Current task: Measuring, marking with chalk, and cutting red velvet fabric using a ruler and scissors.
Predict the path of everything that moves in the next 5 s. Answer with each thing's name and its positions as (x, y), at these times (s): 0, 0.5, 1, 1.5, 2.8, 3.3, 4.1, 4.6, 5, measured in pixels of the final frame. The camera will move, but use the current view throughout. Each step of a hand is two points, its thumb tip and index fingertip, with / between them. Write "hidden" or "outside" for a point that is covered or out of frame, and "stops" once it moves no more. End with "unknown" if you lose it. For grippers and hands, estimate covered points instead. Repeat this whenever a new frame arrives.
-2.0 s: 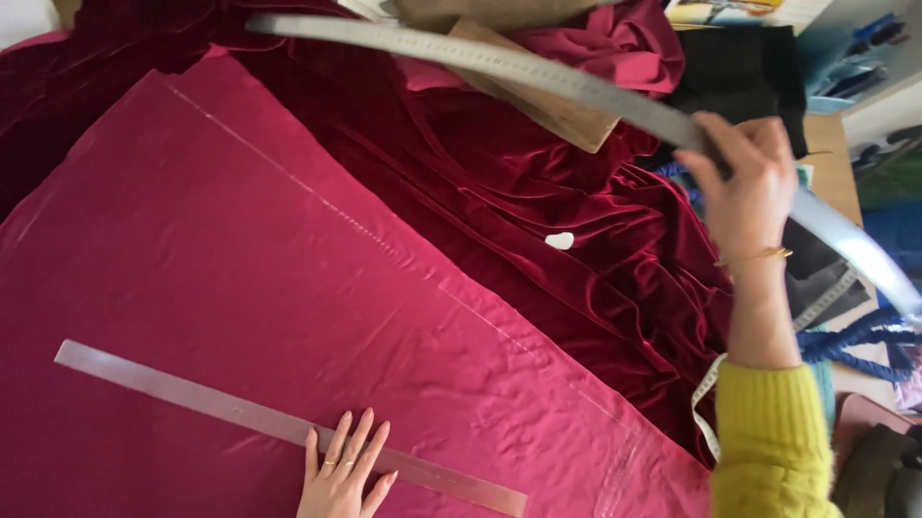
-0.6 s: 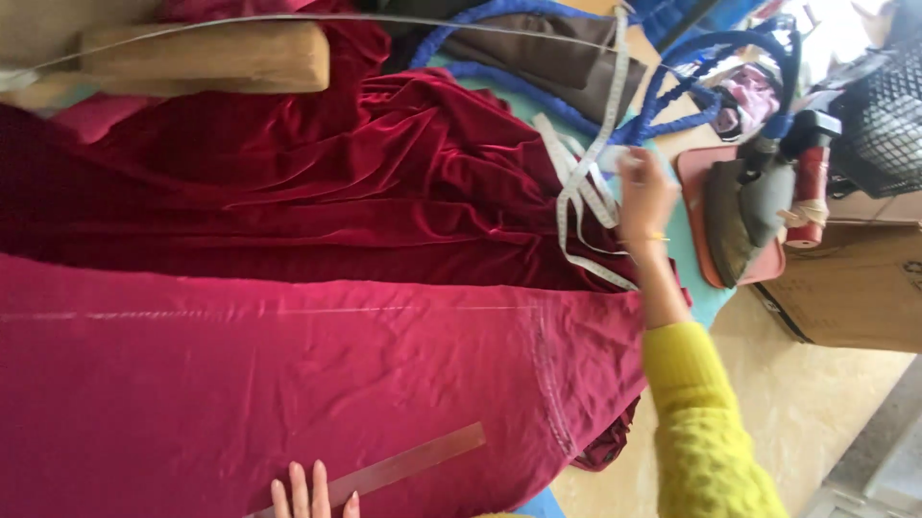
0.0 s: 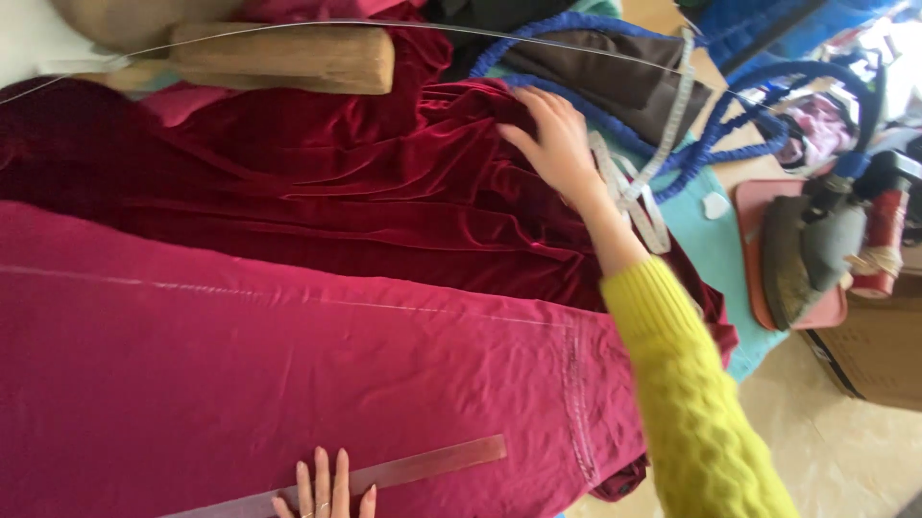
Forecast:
large tailor's scissors: hidden hidden hidden hidden hidden (555, 98) (498, 43) (484, 36) (595, 189)
dark red bunched velvet: (389, 180) (349, 189) (348, 186) (359, 192) (344, 193) stops
blue fabric-wrapped iron cord: (583, 108) (583, 108) (583, 108) (583, 108) (583, 108) (571, 49) (576, 29) (564, 25) (573, 46)
right hand: (504, 127)/(514, 93) (415, 221)/(419, 195) (530, 140)/(539, 134) (533, 166)/(542, 170) (564, 155)/(551, 139) (565, 129)/(570, 106) (499, 43)/(494, 4) (483, 32)/outside (583, 196)/(589, 163)

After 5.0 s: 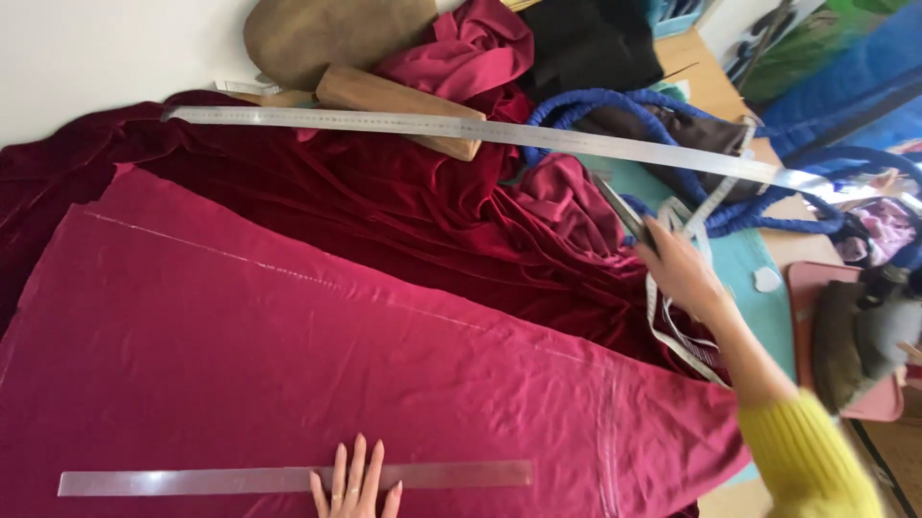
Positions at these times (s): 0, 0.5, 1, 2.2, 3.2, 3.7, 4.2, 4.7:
large tailor's scissors: (648, 242) outside outside outside outside outside outside outside
left hand: (398, 481)/(377, 445) (417, 500)/(396, 455) outside outside outside outside stops
right hand: (636, 246)/(645, 219) (654, 514)/(624, 493) outside outside outside outside outside outside

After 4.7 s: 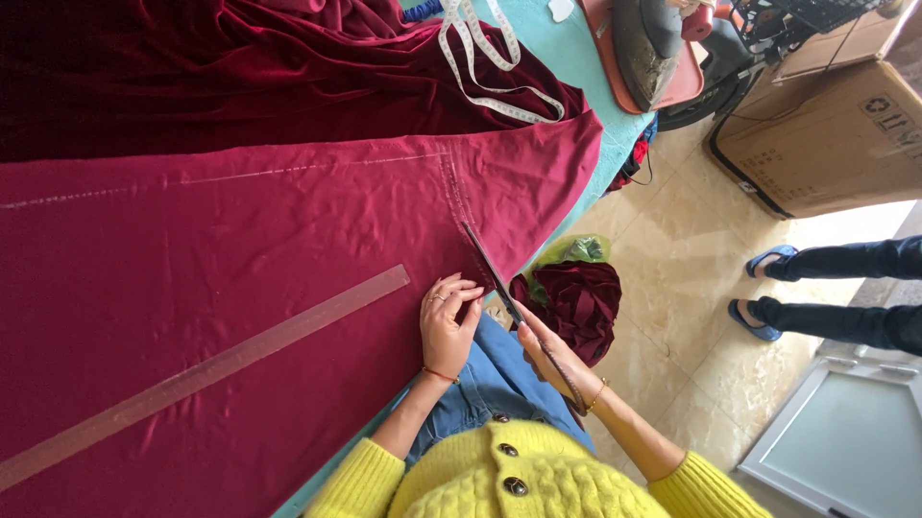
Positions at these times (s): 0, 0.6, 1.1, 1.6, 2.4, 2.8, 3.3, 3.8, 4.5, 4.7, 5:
large tailor's scissors: (519, 317) (494, 291) (484, 279) (473, 261) (459, 241) (457, 238) (497, 240) (522, 156) (497, 121) (491, 123) (470, 119)
chalk-marked crimson fabric panel: (173, 324) (164, 324) (161, 329) (166, 326) (170, 323) (170, 324) (187, 326) (150, 378) stops
left hand: (480, 296)/(483, 290) (454, 290)/(452, 286) (423, 285)/(420, 285) (410, 285)/(407, 288) (405, 288)/(403, 291) (406, 289)/(404, 292) (437, 292)/(437, 288) (479, 207)/(443, 168) stops
right hand: (519, 324)/(509, 301) (495, 298)/(487, 277) (480, 283)/(477, 268) (467, 261)/(465, 250) (447, 233)/(452, 226) (446, 230)/(451, 222) (493, 231)/(488, 233) (531, 155)/(512, 157) (505, 119)/(481, 127) (497, 120)/(479, 126) (479, 118)/(460, 126)

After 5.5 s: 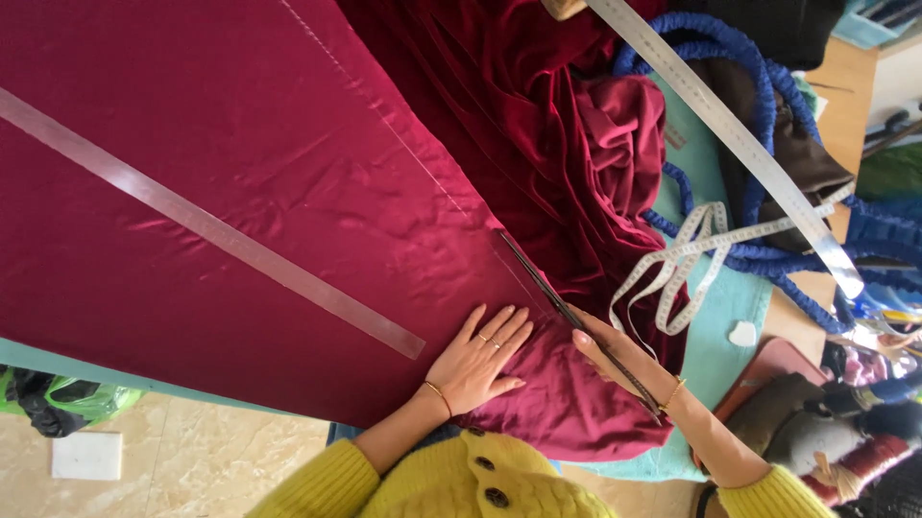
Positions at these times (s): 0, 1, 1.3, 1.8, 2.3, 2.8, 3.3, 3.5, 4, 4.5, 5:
large tailor's scissors: (573, 319) (522, 256) (513, 251) (508, 246) (488, 221) (462, 191) (433, 152) (420, 140) (384, 108) (364, 84) (329, 51)
left hand: (524, 381)/(534, 325) (510, 331)/(506, 279) (462, 270)/(439, 219) (466, 272)/(441, 220) (464, 273)/(439, 219) (462, 275)/(435, 220) (453, 271)/(431, 214) (438, 272)/(425, 210) (382, 257)/(405, 214) (339, 140)/(318, 79) (329, 131)/(296, 68)
right hand: (573, 328)/(559, 304) (516, 263)/(507, 243) (506, 260)/(501, 240) (497, 250)/(492, 238) (476, 224)/(474, 220) (438, 186)/(445, 190) (421, 160)/(424, 177) (406, 150)/(421, 170) (374, 117)/(390, 138) (340, 81)/(365, 119) (314, 52)/(342, 90)

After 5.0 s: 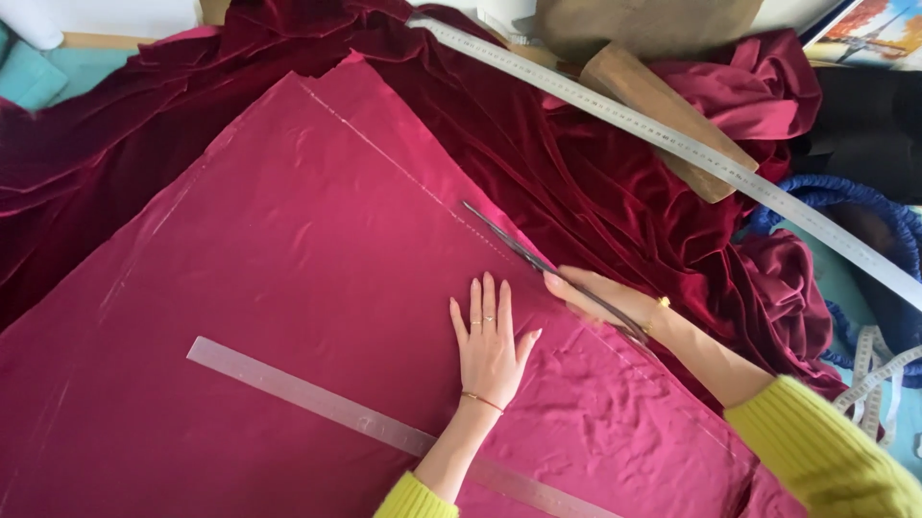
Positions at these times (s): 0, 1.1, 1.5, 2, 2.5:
large tailor's scissors: (552, 272) (502, 233) (498, 227) (469, 205) (429, 178)
right hand: (545, 278)/(561, 300) (496, 236)/(509, 255) (490, 230)/(507, 253) (462, 207)/(479, 235) (420, 180)/(455, 203)

